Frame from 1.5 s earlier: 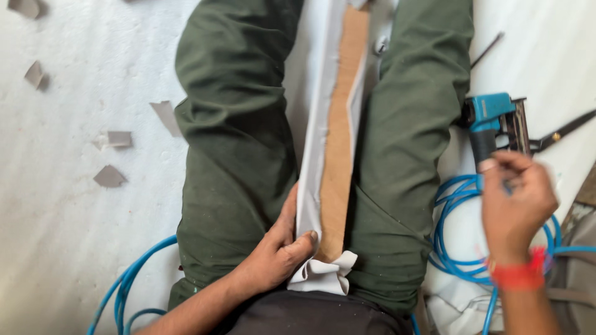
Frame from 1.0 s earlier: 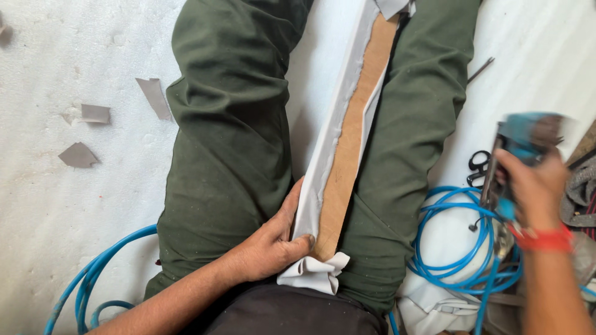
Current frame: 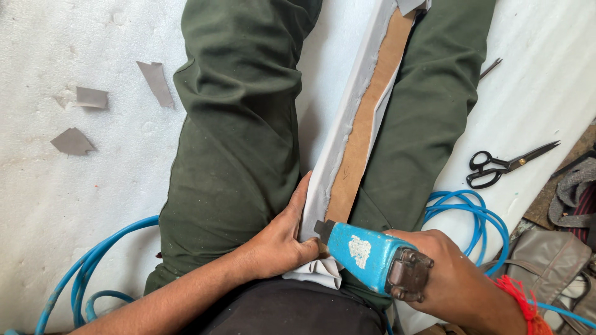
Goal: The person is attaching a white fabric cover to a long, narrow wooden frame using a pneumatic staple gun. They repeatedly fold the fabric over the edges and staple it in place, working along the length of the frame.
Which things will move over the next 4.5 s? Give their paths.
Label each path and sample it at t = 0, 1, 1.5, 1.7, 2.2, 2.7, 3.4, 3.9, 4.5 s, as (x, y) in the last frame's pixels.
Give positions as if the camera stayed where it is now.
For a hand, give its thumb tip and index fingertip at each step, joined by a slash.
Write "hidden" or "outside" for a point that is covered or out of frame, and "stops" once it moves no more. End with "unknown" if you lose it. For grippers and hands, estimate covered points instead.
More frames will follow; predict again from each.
fabric-covered long wooden frame: (358, 135) (371, 104) (253, 142) (269, 173) (317, 207) (318, 162) (319, 139) (335, 122) (337, 114)
blue pneumatic staple gun: (374, 261) (468, 179) (468, 204) stops
left hand: (316, 245)/(308, 172) (349, 191)/(347, 149) (388, 195)/(392, 157) (376, 204)/(398, 179) (320, 247)/(341, 143) (340, 130)/(333, 79) (340, 110)/(339, 37) (344, 125)/(369, 55) (343, 125)/(372, 55)
right hand: (385, 282)/(379, 261) (453, 201)/(492, 174) (408, 205)/(442, 162) (431, 180)/(456, 152) (472, 88)/(490, 65) (339, 165)/(339, 142) (342, 126)/(332, 122) (423, 4)/outside outside

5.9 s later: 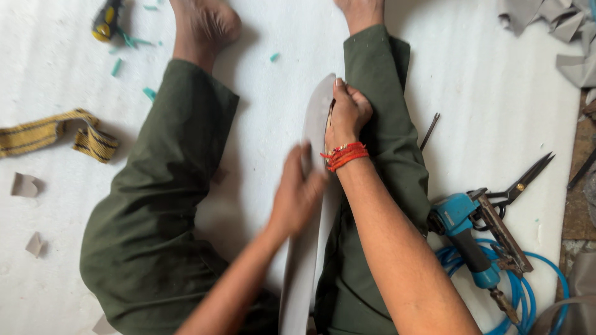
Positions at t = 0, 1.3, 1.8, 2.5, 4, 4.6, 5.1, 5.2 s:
fabric-covered long wooden frame: (309, 207) (304, 199) (303, 202) (296, 216) (301, 200) stops
left hand: (320, 169)/(305, 135) (325, 93)/(314, 67) (328, 101)/(315, 67) (318, 138)/(317, 96) (320, 81)/(316, 71) (326, 91)/(321, 74) (330, 102)/(317, 78) (329, 103)/(318, 81)
right hand: (340, 78)/(335, 83) (338, 84)/(330, 84) (333, 83)/(329, 84) (336, 92)/(322, 100) (331, 94)/(323, 93) (344, 88)/(324, 94) (336, 85)/(331, 87) (337, 85)/(332, 88)

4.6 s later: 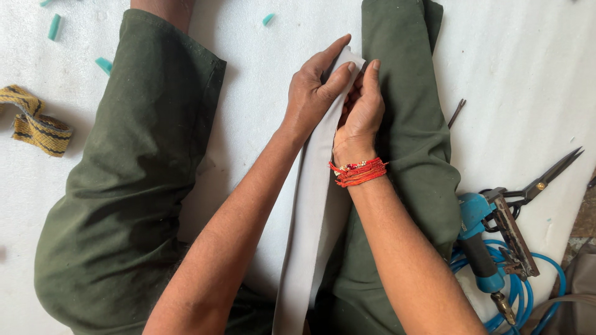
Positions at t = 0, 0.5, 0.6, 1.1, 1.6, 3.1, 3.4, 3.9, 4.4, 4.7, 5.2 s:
fabric-covered long wooden frame: (310, 200) (312, 198) (310, 200) (309, 202) (308, 206) (355, 227) (357, 222) (361, 221) (371, 235) (331, 251) (347, 220)
left hand: (353, 67)/(347, 38) (357, 81)/(340, 42) (356, 83)/(342, 46) (351, 87)/(342, 45) (350, 84)/(338, 47) (462, 106)/(464, 65) (456, 109)/(462, 73) (456, 109)/(451, 74) (452, 117)/(462, 84) (404, 129)/(401, 106) (461, 57)/(450, 48)
right hand: (377, 62)/(348, 66) (366, 57)/(357, 54) (367, 55)/(358, 54) (360, 61)/(351, 61) (364, 56)/(350, 54) (471, 97)/(449, 89) (469, 92)/(439, 84) (460, 92)/(437, 86) (472, 101)/(456, 102) (406, 118)/(395, 117) (470, 46)/(448, 51)

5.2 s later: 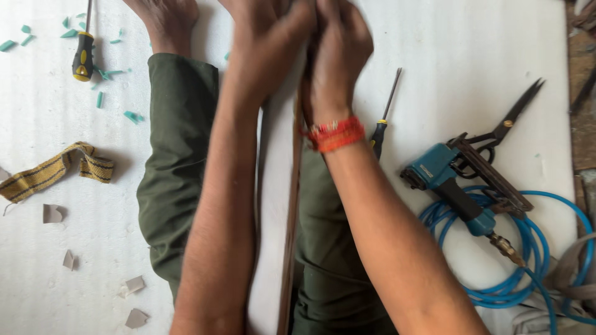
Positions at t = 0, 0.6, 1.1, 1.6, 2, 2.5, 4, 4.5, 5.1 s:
fabric-covered long wooden frame: (279, 186) (271, 170) (254, 166) (255, 172) (253, 166) (253, 166) (255, 166) (254, 169) (258, 173)
left hand: (310, 16)/(305, 13) (259, 44)/(252, 10) (239, 73)/(231, 48) (241, 75)/(235, 52) (241, 74)/(235, 52) (243, 76)/(237, 53) (243, 72)/(236, 49) (243, 74)/(236, 51) (231, 60)/(230, 46)
right hand: (334, 4)/(323, 15) (272, 27)/(267, 28) (248, 58)/(246, 60) (247, 62)/(246, 63) (249, 65)/(244, 66) (252, 60)/(247, 65) (248, 58)/(250, 68) (250, 60)/(247, 67) (257, 57)/(255, 63)

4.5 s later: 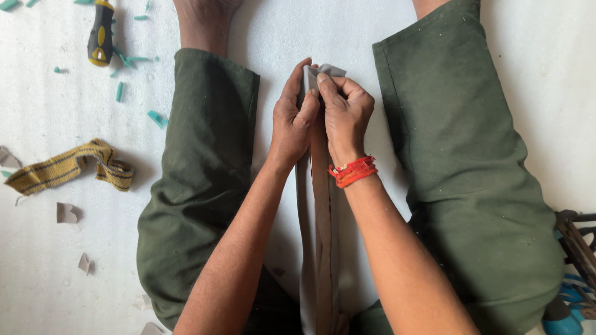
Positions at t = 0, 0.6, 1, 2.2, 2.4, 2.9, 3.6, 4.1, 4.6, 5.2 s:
fabric-covered long wooden frame: (315, 205) (316, 206) (316, 205) (315, 208) (313, 207) (441, 197) (333, 213) (339, 268) (414, 277) (411, 272)
blue pneumatic staple gun: (573, 279) (573, 279) (573, 279) (573, 279) (573, 279) (573, 279) (573, 279) (573, 279) (573, 279) (532, 257)
left hand: (315, 93)/(306, 60) (304, 76)/(300, 53) (315, 46)/(303, 38) (314, 71)/(307, 60) (314, 69)/(305, 57) (328, 15)/outside (390, 37)/(354, 18) (378, 246)/(371, 195) (468, 230)/(459, 205) (456, 232)/(448, 208)
right hand: (324, 75)/(318, 81) (332, 70)/(326, 75) (332, 70)/(326, 76) (327, 70)/(319, 68) (327, 65)/(316, 69) (273, 84)/(272, 73) (326, 195)/(325, 178) (338, 275)/(331, 249) unknown

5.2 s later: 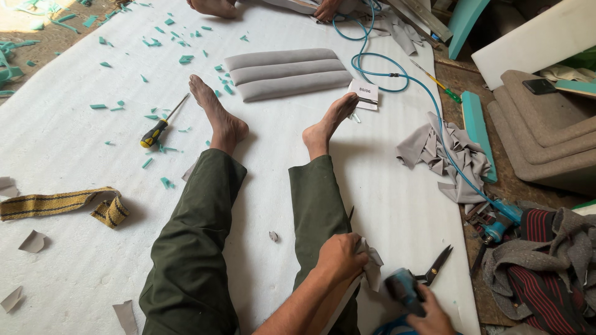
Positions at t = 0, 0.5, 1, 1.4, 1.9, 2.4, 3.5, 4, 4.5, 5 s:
fabric-covered long wooden frame: (340, 302) (319, 331) (319, 332) outside outside (285, 321) (260, 283) stops
blue pneumatic staple gun: (407, 293) (438, 274) (417, 269) (413, 273) (434, 286) (400, 285) stops
left hand: (363, 257)/(358, 247) (370, 257)/(366, 251) (371, 262)/(367, 252) (367, 265)/(359, 233) (364, 262)/(347, 220) (291, 319)/(287, 274) (270, 272)/(278, 233) (268, 275)/(280, 233) stops
right hand: (406, 315)/(420, 284) (426, 313)/(428, 305) (404, 296)/(405, 287) (405, 298)/(404, 291) (417, 298)/(421, 284) (387, 283)/(391, 277) (299, 216)/(295, 220) (298, 213)/(294, 214) (293, 209)/(293, 212) (292, 214)/(289, 221)

